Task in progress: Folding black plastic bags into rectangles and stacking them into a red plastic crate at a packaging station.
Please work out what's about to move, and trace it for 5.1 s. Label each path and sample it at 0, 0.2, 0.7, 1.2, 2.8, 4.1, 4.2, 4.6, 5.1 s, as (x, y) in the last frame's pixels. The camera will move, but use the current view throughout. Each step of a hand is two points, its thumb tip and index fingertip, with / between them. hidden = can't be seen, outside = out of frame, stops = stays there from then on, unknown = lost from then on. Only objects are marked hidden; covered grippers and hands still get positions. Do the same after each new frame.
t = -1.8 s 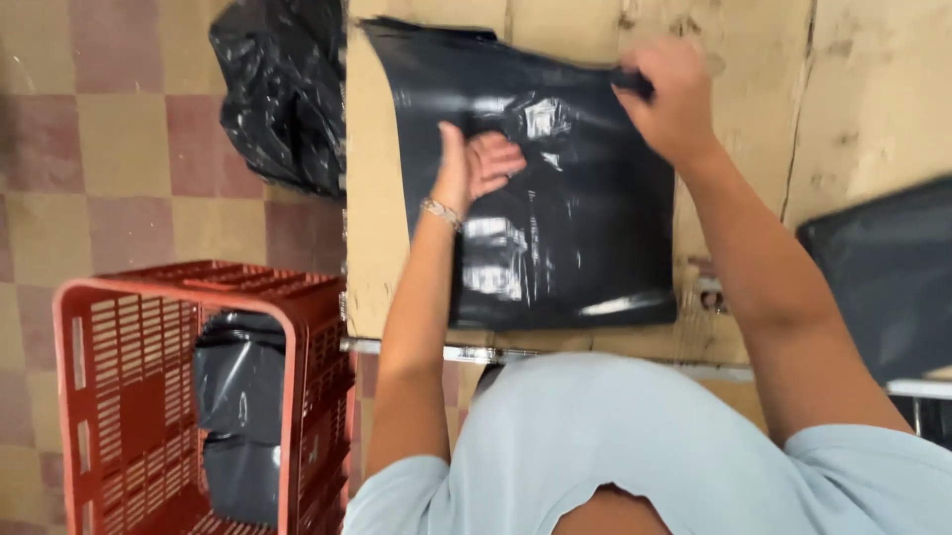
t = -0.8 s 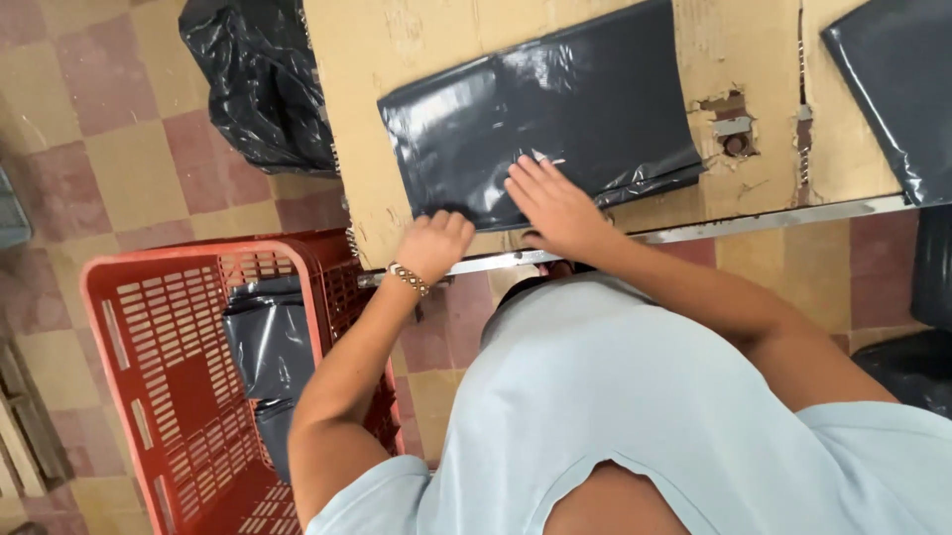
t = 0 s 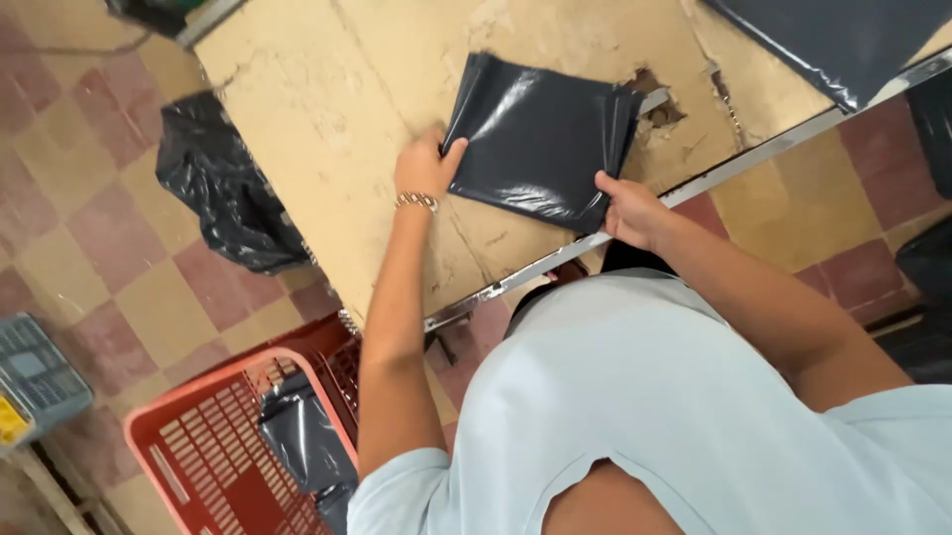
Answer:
black plastic bag: (538, 143) (541, 141) (797, 19) outside outside (397, 490) (397, 484) (384, 515) outside
left hand: (466, 142)/(443, 150) (470, 133)/(447, 128) (731, 13)/outside outside outside (326, 512)/(337, 514) (322, 514)/(333, 515) (309, 515)/(313, 516) (259, 532)/(245, 534)
right hand: (597, 170)/(587, 184) (588, 174)/(579, 186) (834, 73)/(846, 58) (926, 7)/outside outside (462, 522)/(471, 502) (462, 511)/(470, 490) outside (500, 295)/(498, 301)

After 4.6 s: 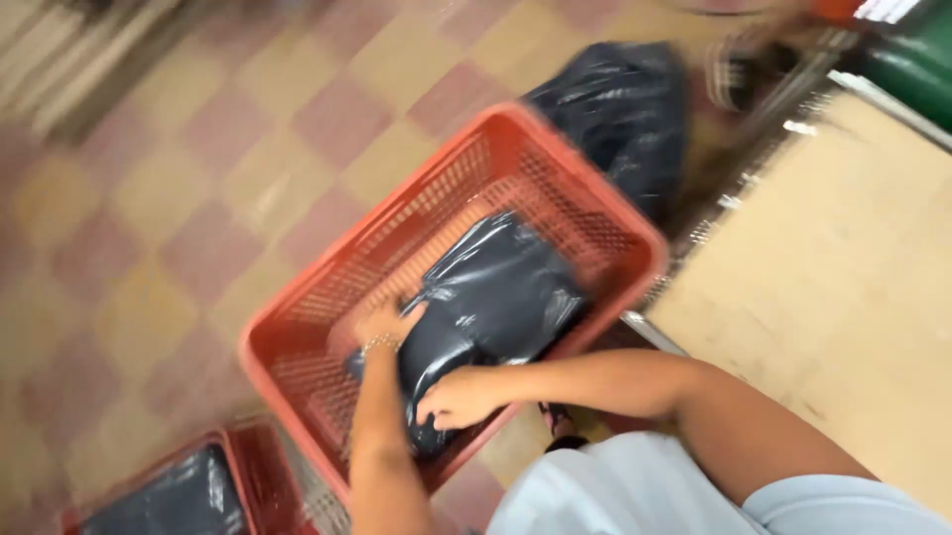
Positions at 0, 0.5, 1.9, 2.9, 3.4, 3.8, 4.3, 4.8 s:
black plastic bag: (427, 372) (532, 379) hidden hidden hidden hidden hidden hidden
left hand: (426, 299)/(399, 296) (539, 291)/(526, 276) (926, 397)/(918, 394) (937, 401)/(915, 403) stops
right hand: (433, 423)/(418, 422) (850, 454)/(831, 451) outside outside outside outside outside outside

